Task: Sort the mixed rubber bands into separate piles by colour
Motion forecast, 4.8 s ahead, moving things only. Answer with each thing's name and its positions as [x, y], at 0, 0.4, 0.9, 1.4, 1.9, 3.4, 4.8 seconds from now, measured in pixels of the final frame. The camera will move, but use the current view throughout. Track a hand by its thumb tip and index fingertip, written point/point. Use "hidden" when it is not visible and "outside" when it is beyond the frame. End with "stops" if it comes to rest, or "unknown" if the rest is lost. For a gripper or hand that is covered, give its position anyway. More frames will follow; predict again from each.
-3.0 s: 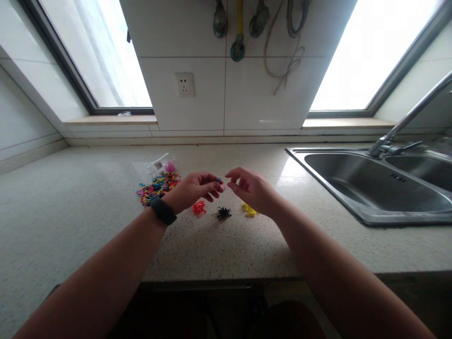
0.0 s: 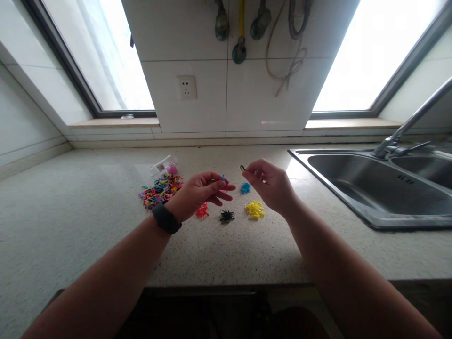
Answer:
blue rubber band: [224, 178] [227, 179] [232, 183] hidden hidden hidden hidden
black rubber band: [242, 168] [242, 168] [250, 162] [258, 159] [240, 171] [231, 184] [225, 173]
yellow rubber band: hidden hidden hidden hidden hidden [236, 184] [243, 176]
left hand: [228, 183]/[225, 185] [229, 184]/[225, 186] [234, 189]/[233, 190] [245, 184]/[244, 185] [224, 186]/[225, 183] [229, 187]/[228, 186] [223, 175]/[223, 181]
right hand: [244, 174]/[247, 177] [244, 174]/[247, 177] [251, 168]/[254, 170] [258, 163]/[261, 166] [241, 175]/[244, 178] [238, 182]/[239, 188] [244, 176]/[243, 183]

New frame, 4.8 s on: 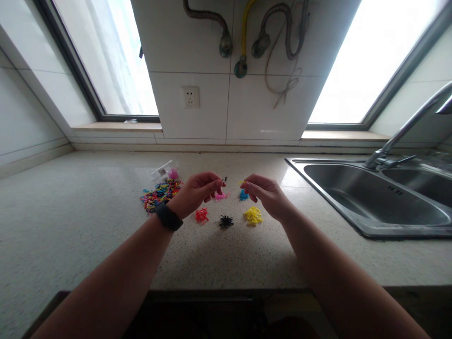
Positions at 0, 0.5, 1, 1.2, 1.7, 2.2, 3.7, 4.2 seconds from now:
black rubber band: [225, 180] [225, 179] [227, 180] [228, 182] [228, 187] [230, 191] stops
left hand: [224, 182]/[223, 187] [224, 182]/[224, 188] [224, 183]/[224, 191] [225, 184]/[225, 192] [227, 190]/[226, 195] [229, 192]/[226, 196] [229, 198]/[227, 197] [230, 200]/[228, 197]

